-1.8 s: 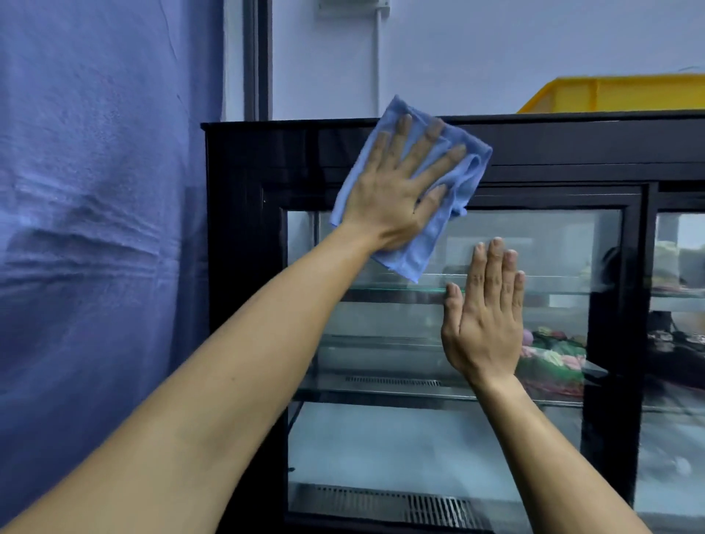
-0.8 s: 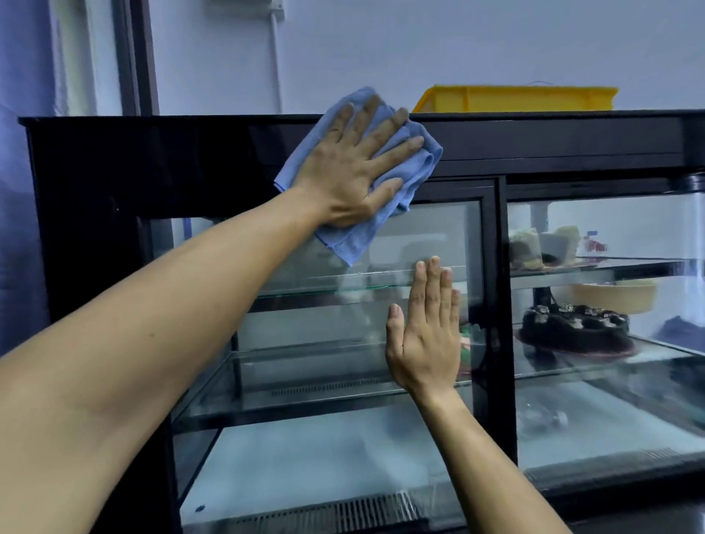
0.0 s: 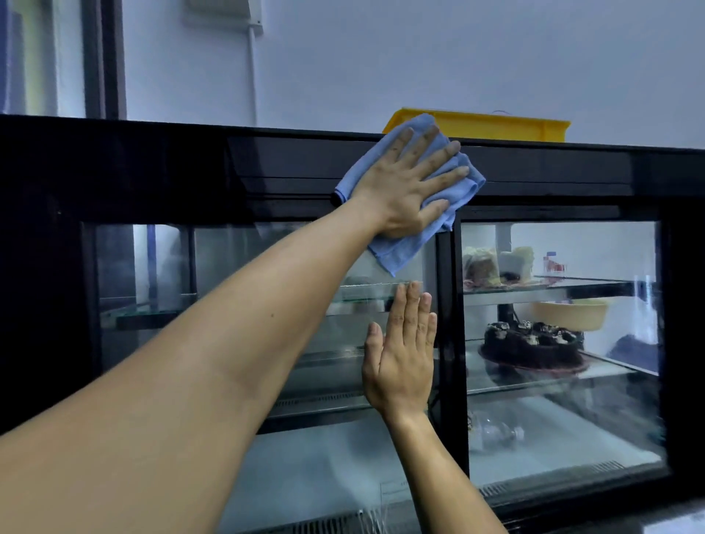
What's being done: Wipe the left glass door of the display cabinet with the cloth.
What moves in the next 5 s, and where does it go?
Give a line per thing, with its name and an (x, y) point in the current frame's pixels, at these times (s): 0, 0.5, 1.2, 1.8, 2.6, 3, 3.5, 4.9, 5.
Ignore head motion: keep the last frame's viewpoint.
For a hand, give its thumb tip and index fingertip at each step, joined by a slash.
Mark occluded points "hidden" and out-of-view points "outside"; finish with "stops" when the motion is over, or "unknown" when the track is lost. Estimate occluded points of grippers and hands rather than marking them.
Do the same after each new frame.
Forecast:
light blue cleaning cloth: (409, 190) (384, 191) (393, 208) (137, 210) (116, 332) (117, 285) (122, 300) outside outside
left hand: (447, 196)/(462, 159) (427, 191)/(429, 144) (425, 225)/(443, 184) (177, 198)/(151, 145) (150, 314)/(112, 265) (153, 274)/(113, 223) (164, 284)/(107, 240) outside outside
right hand: (380, 324)/(407, 289) (380, 323)/(409, 290) (382, 325)/(410, 291) (374, 323)/(404, 286) (229, 292)/(249, 243) stops

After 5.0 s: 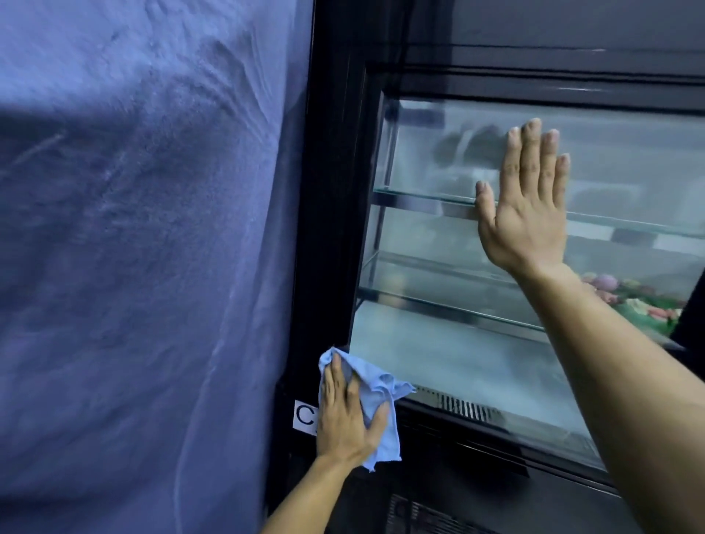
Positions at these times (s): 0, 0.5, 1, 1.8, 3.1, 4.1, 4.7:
light blue cleaning cloth: (361, 406) (384, 239) (401, 133) (416, 132) (402, 127) (583, 147) (696, 150)
left hand: (383, 399)/(342, 360) (410, 223)/(377, 185) (433, 121)/(400, 73) (433, 128)/(428, 73) (427, 108)/(408, 75) (630, 126)/(623, 82) outside
right hand: (489, 183)/(525, 134) (499, 201)/(525, 152) (498, 202)/(523, 152) (501, 202)/(526, 154) (499, 202)/(524, 154) (583, 246)/(629, 211) (580, 247)/(633, 231)

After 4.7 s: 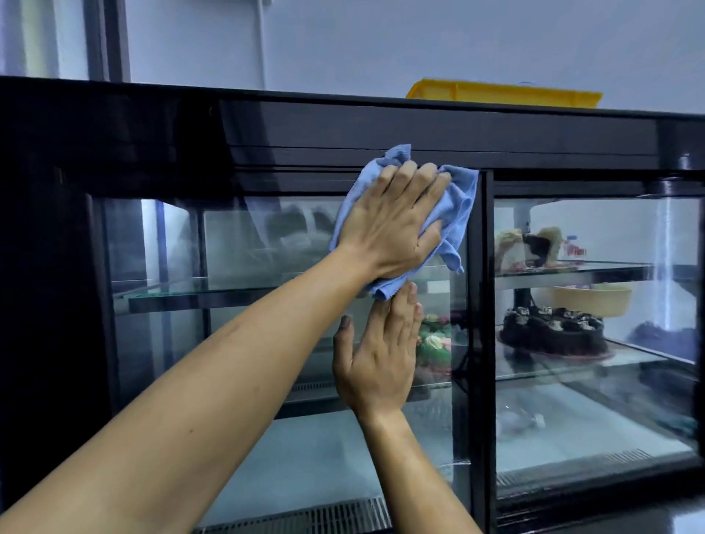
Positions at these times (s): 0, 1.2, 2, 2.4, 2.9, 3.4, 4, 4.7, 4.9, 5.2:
light blue cleaning cloth: (405, 220) (152, 252) (148, 258) (200, 416) (165, 268) outside (214, 266) (252, 406) (257, 224) (298, 491)
left hand: (431, 220)/(431, 176) (177, 235)/(141, 184) (186, 240)/(162, 181) (257, 405)/(235, 350) (228, 244)/(210, 195) outside/(280, 518) (268, 264)/(263, 210) (295, 426)/(328, 388) (298, 224)/(310, 181) (337, 503)/(363, 460)
right hand: (354, 317)/(391, 291) (335, 313)/(362, 264) (276, 274)/(288, 224) (276, 273)/(288, 223) (285, 274)/(290, 225) (281, 275)/(285, 226) (353, 276)/(357, 226) (393, 292)/(396, 249) stops

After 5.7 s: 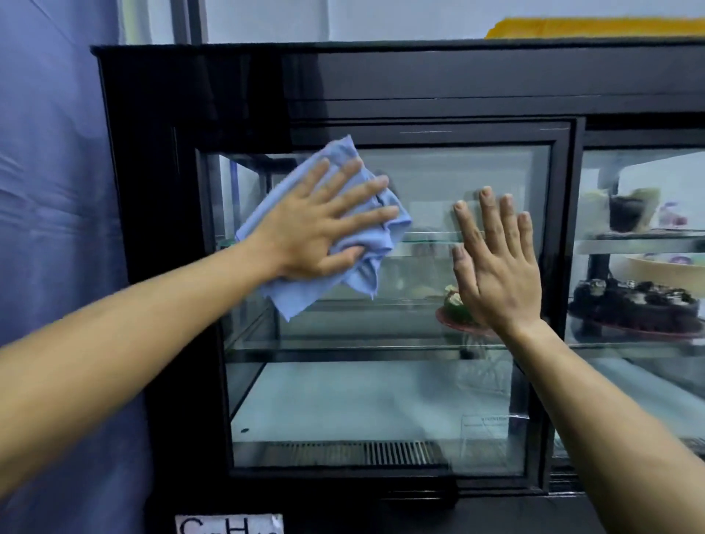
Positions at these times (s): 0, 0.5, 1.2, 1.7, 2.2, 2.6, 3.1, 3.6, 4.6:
light blue cleaning cloth: (325, 227) (402, 164) (409, 394) (462, 201) (444, 456) (481, 177) (472, 397) (474, 279) (498, 314)
left hand: (363, 237)/(389, 198) (445, 176)/(471, 121) (433, 420)/(473, 397) (501, 214)/(520, 166) (469, 479)/(503, 462) (522, 190)/(552, 154) (502, 408)/(536, 373) (512, 295)/(550, 266) (543, 327)/(549, 302)
right hand: (462, 247)/(468, 203) (552, 257)/(584, 226) (553, 262)/(563, 222) (562, 265)/(572, 230) (565, 269)/(572, 232) (564, 272)/(576, 234) (572, 272)/(575, 236) (573, 274)/(574, 237) (576, 288)/(575, 248)

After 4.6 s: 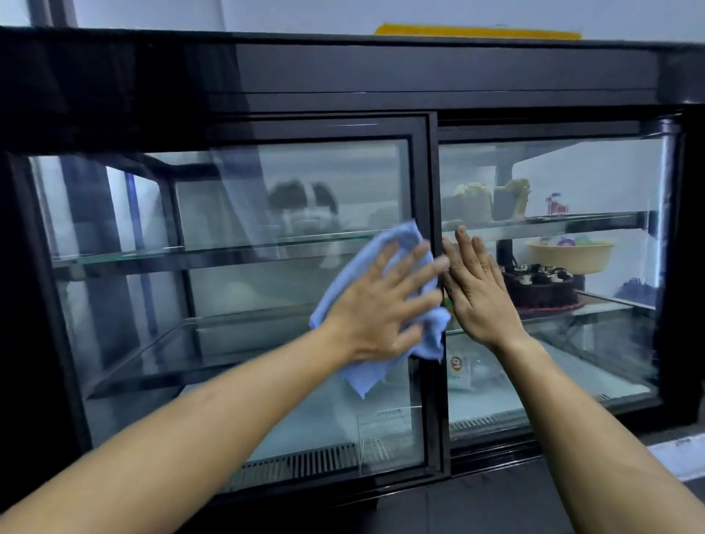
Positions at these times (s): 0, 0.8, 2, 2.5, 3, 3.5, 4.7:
light blue cleaning cloth: (382, 308) (378, 185) (396, 456) (350, 498) (259, 517) outside (372, 528)
left hand: (421, 316)/(428, 291) (414, 200)/(418, 171) (428, 479)/(456, 441) (378, 509)/(403, 469) (289, 523)/(319, 486) outside/(199, 506) (380, 499)/(328, 487)
right hand: (450, 275)/(447, 237) (449, 273)/(447, 236) (449, 276)/(446, 238) (357, 291)/(368, 242) (357, 288)/(371, 240) (356, 286)/(376, 240) (360, 287)/(385, 242)

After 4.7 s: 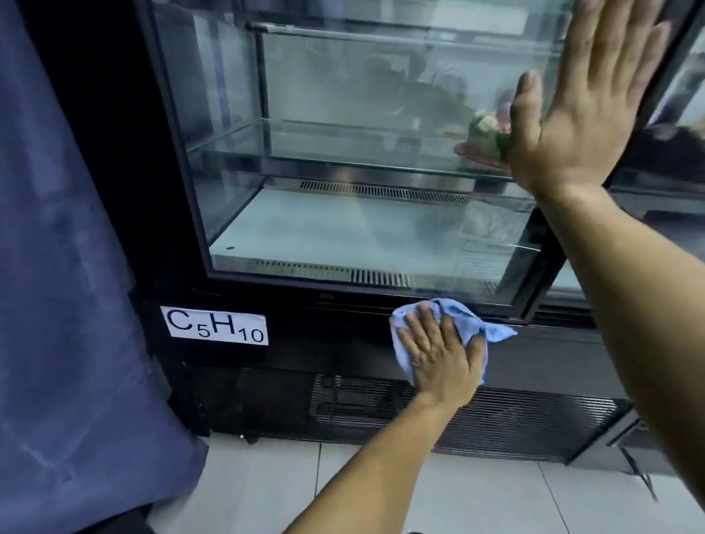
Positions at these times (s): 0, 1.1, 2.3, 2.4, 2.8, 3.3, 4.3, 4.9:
light blue cleaning cloth: (443, 340) (429, 322) (471, 306) (476, 286) outside outside outside outside
left hand: (456, 321)/(406, 300) (451, 337)/(482, 298) (499, 317)/(536, 294) (507, 296)/(539, 273) outside outside outside outside
right hand: (546, 64)/outside (468, 174)/(457, 105) (483, 159)/(471, 92) (502, 149)/(499, 80) (694, 174)/outside (620, 155)/(664, 94) outside outside

